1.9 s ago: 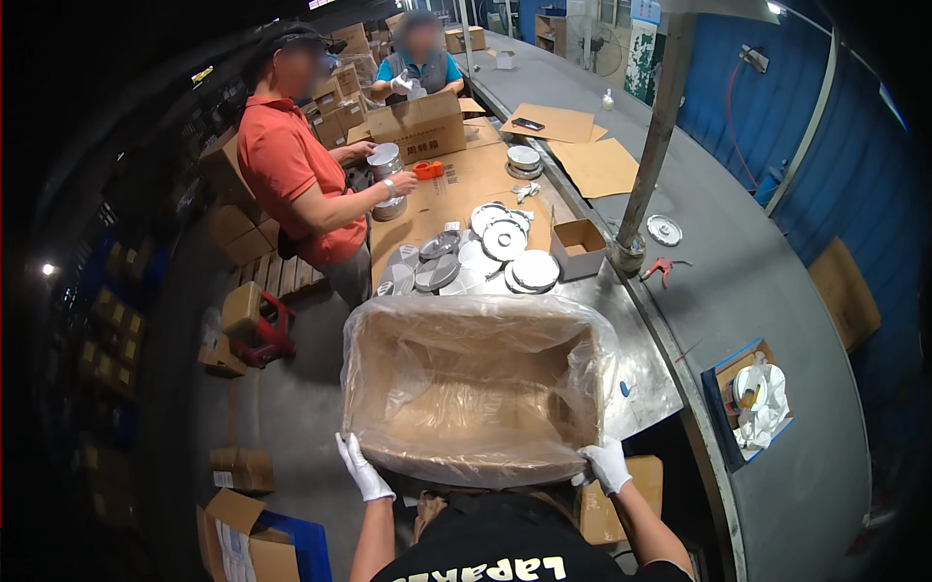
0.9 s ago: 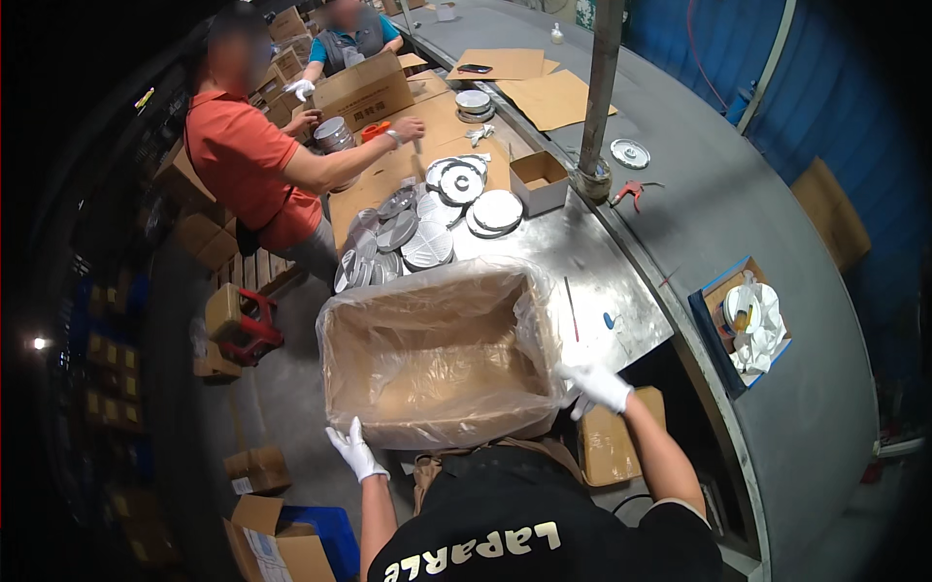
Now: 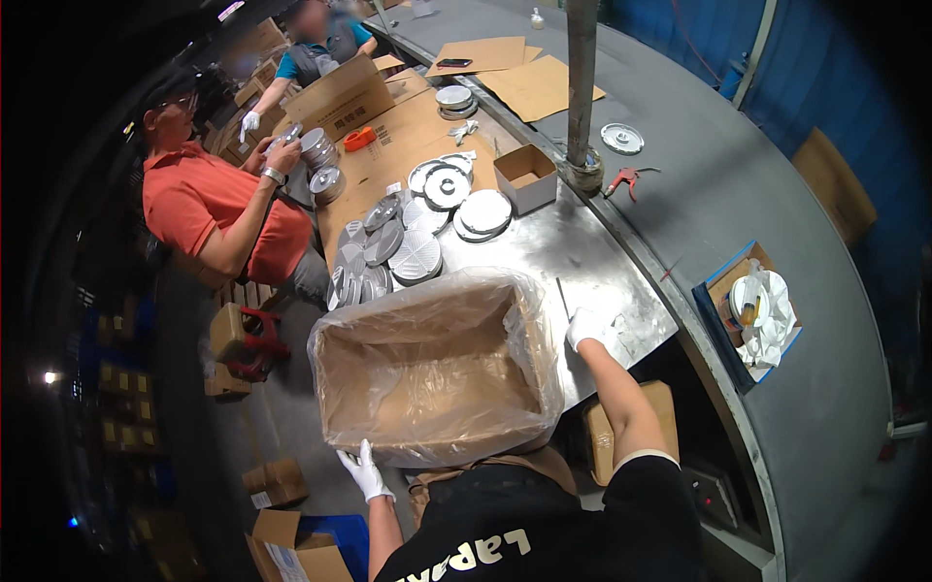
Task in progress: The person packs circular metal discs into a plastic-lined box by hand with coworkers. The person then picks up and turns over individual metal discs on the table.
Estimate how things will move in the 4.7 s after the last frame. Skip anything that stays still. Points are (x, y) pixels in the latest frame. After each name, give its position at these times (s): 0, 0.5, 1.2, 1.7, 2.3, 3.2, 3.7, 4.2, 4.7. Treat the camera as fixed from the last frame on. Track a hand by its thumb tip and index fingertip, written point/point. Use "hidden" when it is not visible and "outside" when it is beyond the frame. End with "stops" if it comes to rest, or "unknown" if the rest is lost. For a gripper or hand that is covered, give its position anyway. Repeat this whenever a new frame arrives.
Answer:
plastic-lined cardboard box: (435, 370) (437, 372) (430, 373) (431, 377) (443, 373) (595, 275) (581, 277) stops
thin red-handled file: (564, 301) (594, 302) (659, 297) (673, 291) hidden hidden hidden hidden hidden
left hand: (365, 442)/(339, 446) (365, 442)/(340, 447) (358, 445)/(338, 450) (360, 450)/(339, 454) (374, 441)/(347, 446) (438, 414)/(421, 402) (427, 423)/(417, 412) (396, 446)/(393, 437) (380, 455)/(378, 447)
right hand: (572, 323)/(578, 319) (591, 324)/(590, 323) (665, 294)/(665, 294) (680, 297)/(688, 289) (532, 352)/(541, 334) (671, 335)/(685, 353) (534, 303)/(547, 299) (441, 284)/(453, 279) (452, 265)/(453, 258)

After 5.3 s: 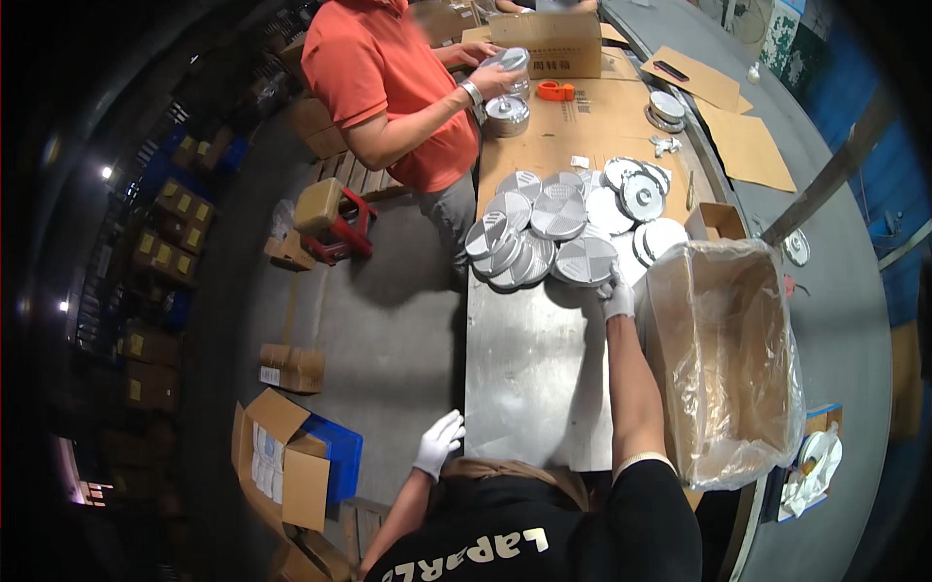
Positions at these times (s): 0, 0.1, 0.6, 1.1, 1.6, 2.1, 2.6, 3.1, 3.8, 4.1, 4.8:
ribbed metal disc: (585, 260) (585, 282) (515, 394) (487, 417) (465, 365) (477, 403) (486, 425) (485, 451) (469, 466) (476, 461) (519, 440)
left hand: (453, 424)/(457, 412) (465, 419)/(468, 406) (496, 395)/(495, 386) (486, 425)/(486, 420) (434, 380)/(433, 366) (437, 412)/(436, 398) (418, 423)/(440, 408) (451, 472)/(442, 447) (426, 436)/(434, 439) (432, 427)/(444, 432) (502, 449)/(492, 427)
right hand: (613, 263)/(609, 265) (614, 288)/(609, 286) (554, 398)/(544, 400) (555, 404)/(543, 410) (554, 393)/(566, 367) (576, 364)/(554, 355) (538, 431)/(525, 406) (534, 462)/(527, 429) (516, 492)/(510, 468) (516, 489)/(514, 466) (549, 448)/(544, 429)

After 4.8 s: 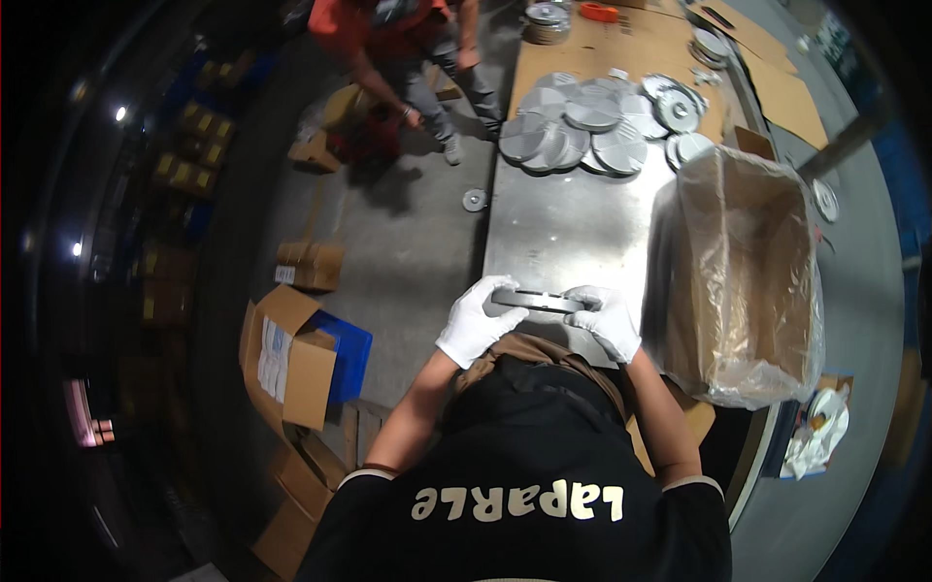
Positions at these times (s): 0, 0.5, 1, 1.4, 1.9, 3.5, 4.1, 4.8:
ribbed metal disc: (537, 301) (564, 323) (587, 325) (576, 325) (570, 307) (554, 303) stops
small blue scraper: hidden hidden (800, 358) hidden hidden (562, 296) hidden hidden
left hand: (518, 311)/(510, 285) (555, 331)/(548, 315) (577, 333)/(573, 318) (567, 335)/(562, 320) (570, 321)/(556, 307) (552, 314)/(553, 307) (557, 320)/(559, 311) (553, 315)/(557, 304)
right hand: (567, 320)/(563, 300) (734, 354)/(742, 338) (767, 376)/(761, 365) (784, 350)/(782, 355) (780, 358)/(786, 364) (560, 310)/(564, 315) (564, 307)/(571, 312) (558, 312)/(563, 309)

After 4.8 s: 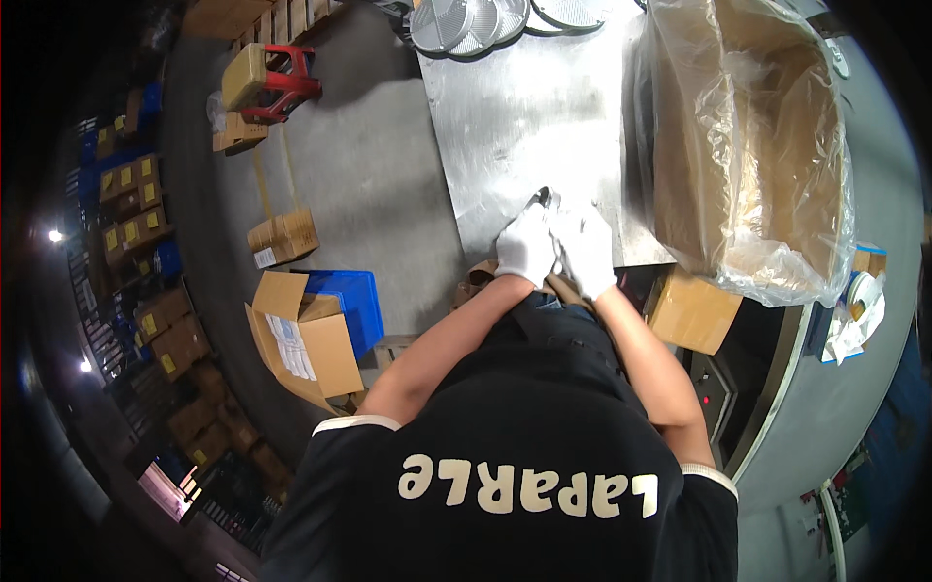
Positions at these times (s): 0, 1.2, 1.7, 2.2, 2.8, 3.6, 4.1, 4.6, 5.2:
ribbed metal disc: (546, 204) (542, 201) (438, 202) (360, 256) (413, 237) (450, 233) (488, 208) (487, 214) (456, 203)
small blue scraper: hidden hidden (576, 207) (338, 269) (520, 177) (505, 290) hidden hidden (517, 256)
left hand: (548, 223)/(548, 208) (545, 226)/(547, 216) (452, 231)/(448, 198) (385, 281)/(360, 270) (411, 269)/(400, 270) (421, 199)/(428, 195) (473, 234)/(468, 212) (431, 219)/(449, 208) (496, 216)/(464, 202)
right hand: (553, 221)/(558, 213) (551, 206)/(554, 203) (582, 207)/(583, 200) (426, 252)/(427, 244) (527, 185)/(521, 160) (481, 294)/(502, 270) (541, 166)/(555, 189) (542, 180)/(540, 203) (507, 209)/(509, 230)

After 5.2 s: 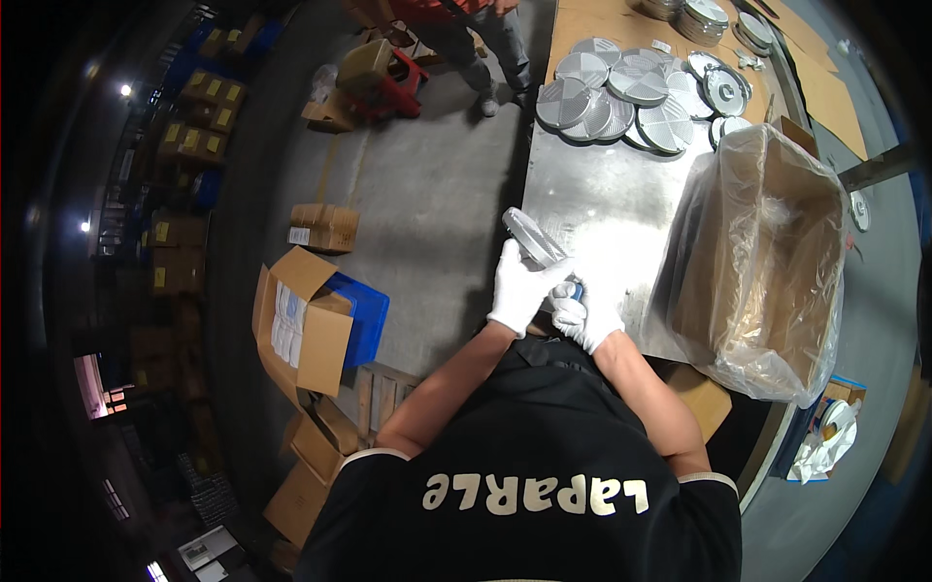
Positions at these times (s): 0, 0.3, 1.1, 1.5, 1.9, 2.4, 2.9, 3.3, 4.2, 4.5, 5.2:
ribbed metal disc: (536, 242) (544, 241) (564, 287) (564, 290) (564, 291) (564, 291) (563, 292) (559, 287) (544, 270) stops
small blue scraper: (577, 291) (576, 291) (573, 291) (572, 299) (567, 297) (569, 297) (562, 298) (557, 261) (618, 274) (613, 294) hidden
left hand: (565, 261)/(542, 244) (541, 265)/(536, 250) (553, 299)/(556, 293) (555, 301)/(552, 295) (555, 300)/(551, 294) (558, 302)/(554, 295) (549, 298)/(551, 290) (548, 283)/(553, 272) (507, 283)/(513, 264) (506, 268)/(513, 244) (507, 256)/(508, 237)
right hand: (570, 263)/(566, 280) (560, 287)/(568, 295) (569, 297)/(570, 292) (563, 301)/(564, 297) (561, 300)/(562, 299) (562, 298)/(564, 297) (558, 303)/(562, 298) (560, 274)/(557, 266) (600, 286)/(601, 259) (575, 296)/(585, 294) (582, 282)/(574, 280)

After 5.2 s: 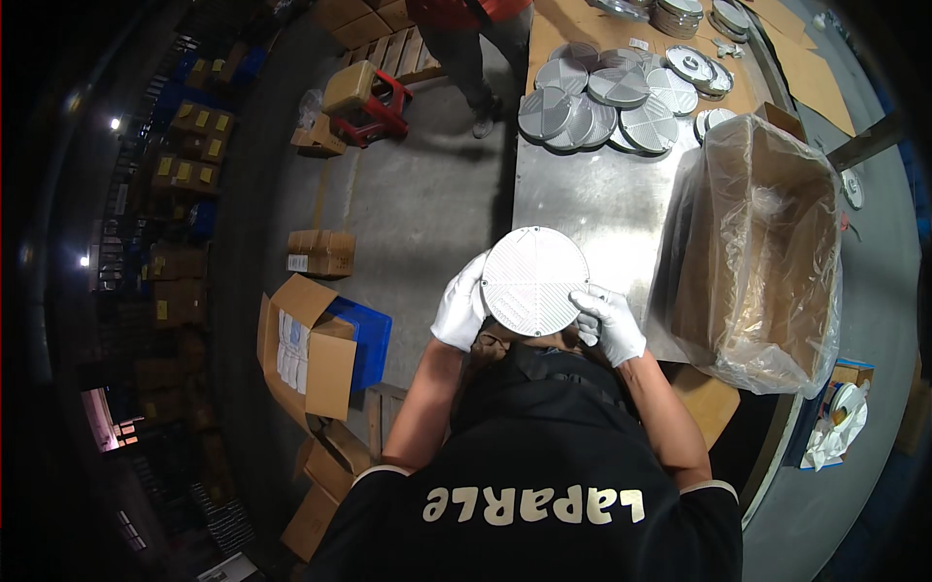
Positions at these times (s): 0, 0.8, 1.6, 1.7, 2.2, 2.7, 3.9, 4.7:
ribbed metal disc: (534, 281) (531, 285) (529, 282) (522, 295) (539, 281) (545, 286) (538, 278) (544, 262)
left hand: (498, 276)/(498, 257) (492, 278)/(498, 257) (484, 261)/(499, 250) (464, 248)/(504, 242) (496, 254)/(506, 229) (515, 288)/(520, 232) (488, 272)/(501, 226) (513, 272)/(502, 230)
right hand: (575, 295)/(568, 293) (569, 302)/(562, 298) (559, 315)/(566, 303) (565, 323)/(560, 309) (564, 303)/(583, 261) (564, 299)/(588, 257) (579, 294)/(600, 257) (573, 296)/(570, 283)

